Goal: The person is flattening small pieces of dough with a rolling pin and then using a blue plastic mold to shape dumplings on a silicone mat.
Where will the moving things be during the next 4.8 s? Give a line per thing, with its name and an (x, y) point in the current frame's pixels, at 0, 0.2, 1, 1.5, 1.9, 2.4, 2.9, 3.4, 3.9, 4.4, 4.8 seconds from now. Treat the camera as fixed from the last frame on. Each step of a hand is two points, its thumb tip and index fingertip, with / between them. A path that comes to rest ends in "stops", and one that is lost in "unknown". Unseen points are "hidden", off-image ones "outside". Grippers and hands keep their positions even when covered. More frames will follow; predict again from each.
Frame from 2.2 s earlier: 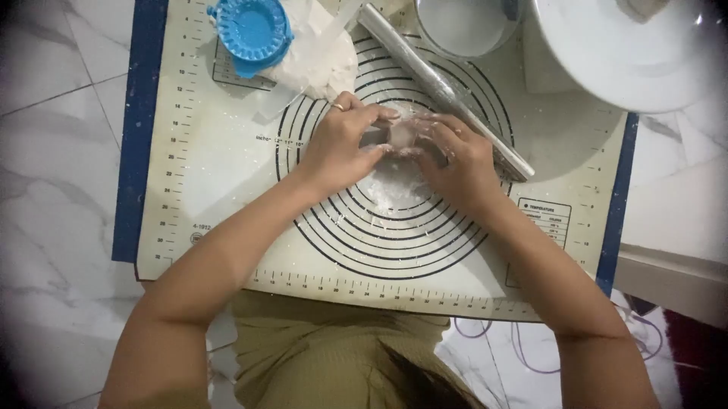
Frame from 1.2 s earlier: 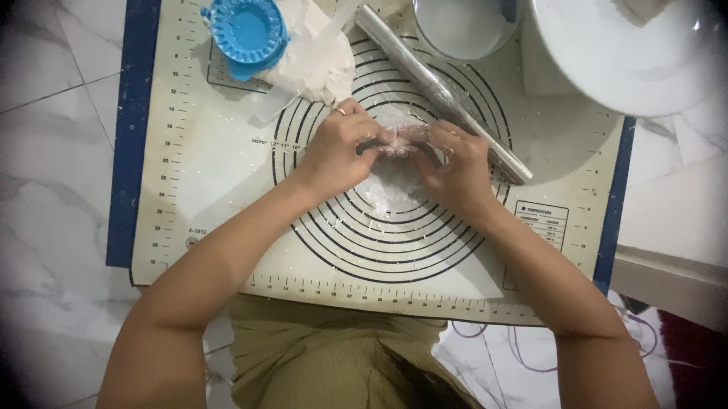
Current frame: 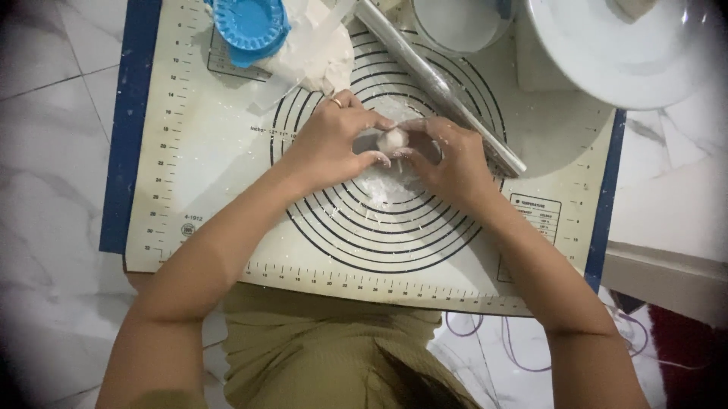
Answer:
small piece of dough: (394, 141) (393, 141) (394, 138) (392, 140) (393, 138) (394, 133) stops
left hand: (384, 157)/(385, 132) (375, 152)/(382, 132) (374, 139)/(387, 123) (374, 144)/(378, 128) (383, 136)/(377, 139) (381, 135)/(376, 130) (386, 131)/(389, 126) (386, 131)/(390, 134) (381, 136)/(391, 112) (389, 138)/(389, 133) (389, 132)/(387, 135)
right hand: (403, 149)/(404, 126) (402, 147)/(407, 128) (400, 153)/(411, 120) (393, 152)/(409, 128) (404, 145)/(411, 138) (399, 146)/(406, 129) (403, 142)/(411, 132) (409, 137)/(412, 139) (415, 136)/(408, 114) (407, 130)/(412, 132) (404, 129)/(407, 132)

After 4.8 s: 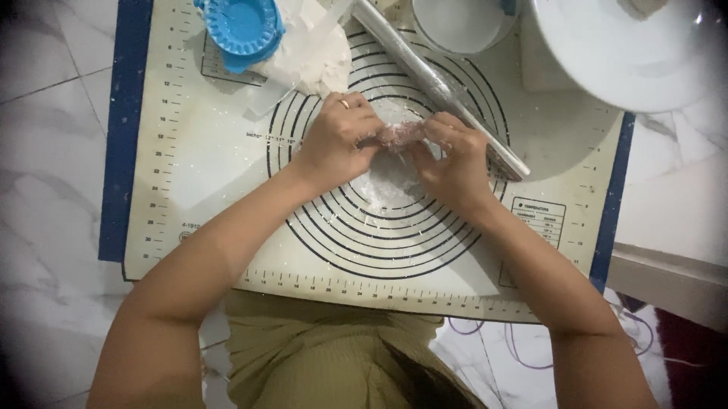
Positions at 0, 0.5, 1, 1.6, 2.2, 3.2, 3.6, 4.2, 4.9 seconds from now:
left hand: (387, 135)/(385, 139) (380, 151)/(384, 132) (385, 155)/(387, 140) (381, 142)/(383, 125) (374, 144)/(377, 135) (375, 135)/(379, 129) (382, 134)/(384, 131) (385, 146)/(385, 138) (369, 133)/(381, 122)
right hand: (402, 134)/(406, 138) (403, 137)/(409, 130) (399, 143)/(405, 140) (397, 144)/(400, 116) (399, 144)/(410, 131) (402, 147)/(407, 134) (402, 141)/(411, 136) (400, 144)/(408, 130) (431, 132)/(440, 104)

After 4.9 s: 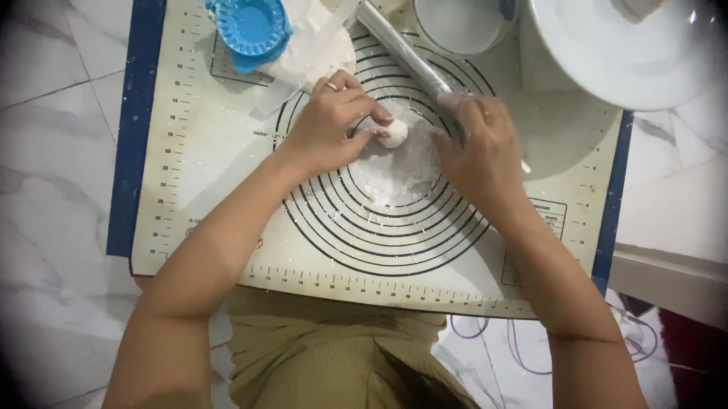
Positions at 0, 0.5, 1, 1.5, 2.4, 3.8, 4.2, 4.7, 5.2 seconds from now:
steel rolling pin: (444, 89) (445, 87) (441, 87) (438, 88) (426, 98) (404, 142) (400, 148) (402, 142) (405, 130)
left hand: (374, 132)/(385, 121) (388, 153)/(389, 117) (384, 154)/(392, 114) (386, 155)/(391, 119) (382, 120)/(380, 93) (403, 101)/(336, 29) (408, 106)/(344, 28) (407, 99)/(345, 20) (408, 79)/(347, 2)
right hand: (434, 131)/(443, 103) (441, 125)/(467, 93) (443, 124)/(463, 90) (445, 118)/(461, 93) (448, 126)/(454, 99) (415, 111)/(480, 59) (421, 117)/(488, 71) (416, 107)/(488, 58) (420, 87)/(491, 34)

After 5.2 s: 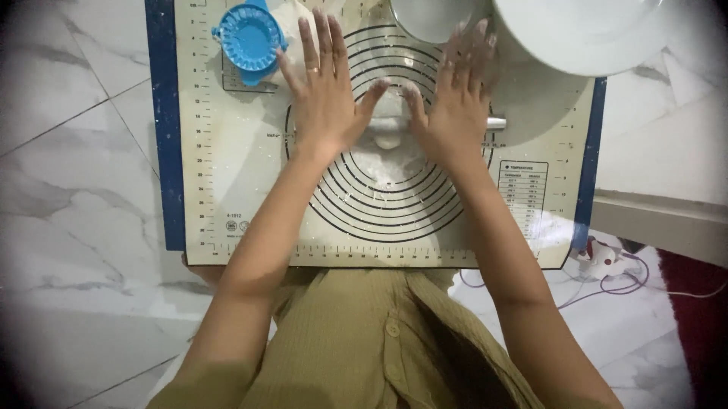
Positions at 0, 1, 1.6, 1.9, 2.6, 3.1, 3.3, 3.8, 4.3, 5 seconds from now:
steel rolling pin: (396, 123) (397, 134) (398, 137) (397, 125) (396, 128) (397, 121) (399, 130) (397, 122) stops
left hand: (393, 82)/(333, 19) (395, 113)/(329, 53) (395, 118)/(326, 57) (396, 91)/(331, 21) (398, 99)/(334, 33) (394, 86)/(327, 19) (399, 103)/(331, 43) (393, 93)/(332, 25) (395, 100)/(335, 33) (394, 89)/(327, 20)
right hand: (405, 84)/(462, 29) (406, 104)/(466, 59) (406, 109)/(468, 66) (410, 79)/(480, 36) (413, 92)/(454, 54) (410, 77)/(467, 23) (408, 99)/(466, 49) (407, 74)/(464, 23) (406, 89)/(464, 40) (405, 78)/(466, 25)

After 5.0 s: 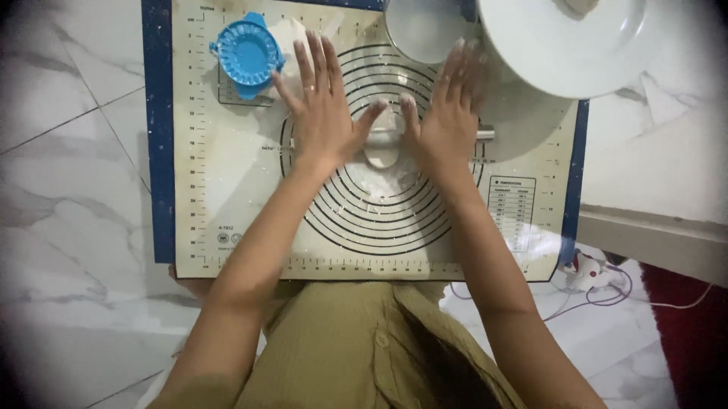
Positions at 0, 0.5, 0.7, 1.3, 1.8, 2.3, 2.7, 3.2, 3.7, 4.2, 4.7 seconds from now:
steel rolling pin: (392, 137) (394, 155) (393, 139) (395, 146) (396, 158) (396, 140) (397, 158) (398, 149) (397, 141) (397, 151) (398, 153)
left hand: (391, 107)/(325, 40) (399, 149)/(334, 82) (396, 110)/(331, 45) (400, 128)/(329, 65) (399, 143)/(331, 85) (398, 109)/(329, 42) (402, 146)/(331, 83) (396, 119)/(330, 61) (398, 105)/(332, 41) (399, 133)/(332, 75) (403, 139)/(336, 76)
right hand: (400, 97)/(459, 49) (403, 135)/(449, 90) (399, 101)/(458, 53) (399, 119)/(448, 72) (402, 142)/(442, 99) (403, 107)/(455, 56) (405, 138)/(443, 97) (406, 118)/(461, 75) (404, 102)/(464, 55) (407, 126)/(453, 84) (405, 130)/(454, 87)

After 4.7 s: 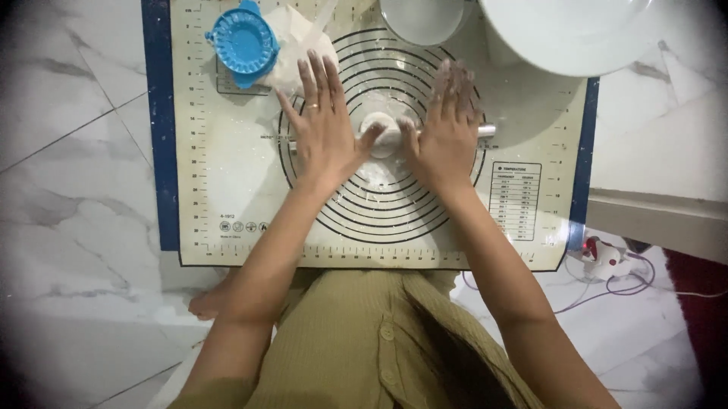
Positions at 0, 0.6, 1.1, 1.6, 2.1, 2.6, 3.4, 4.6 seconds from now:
small piece of dough: (380, 134) (380, 134) (380, 134) (380, 134) (380, 134) (380, 134) (380, 138) (401, 140)
steel rolling pin: (392, 139) (400, 135) (447, 95) stops
clear plastic spatula: (311, 40) (311, 40) (298, 60) (303, 54) (309, 91) (389, 135) (410, 142) (451, 145)
left hand: (397, 124)/(328, 61) (303, 122)/(293, 94) (283, 107)/(266, 94) (282, 110)/(260, 101) (282, 115)/(278, 115) (367, 127)/(359, 122) (387, 162)/(373, 102) (411, 151)/(405, 136)
right hand: (399, 114)/(448, 69) (424, 149)/(432, 136) (464, 117)/(476, 106) (454, 120)/(478, 106) (419, 137)/(434, 115) (415, 151)/(411, 148) (424, 142)/(430, 160) (490, 150)/(487, 149)

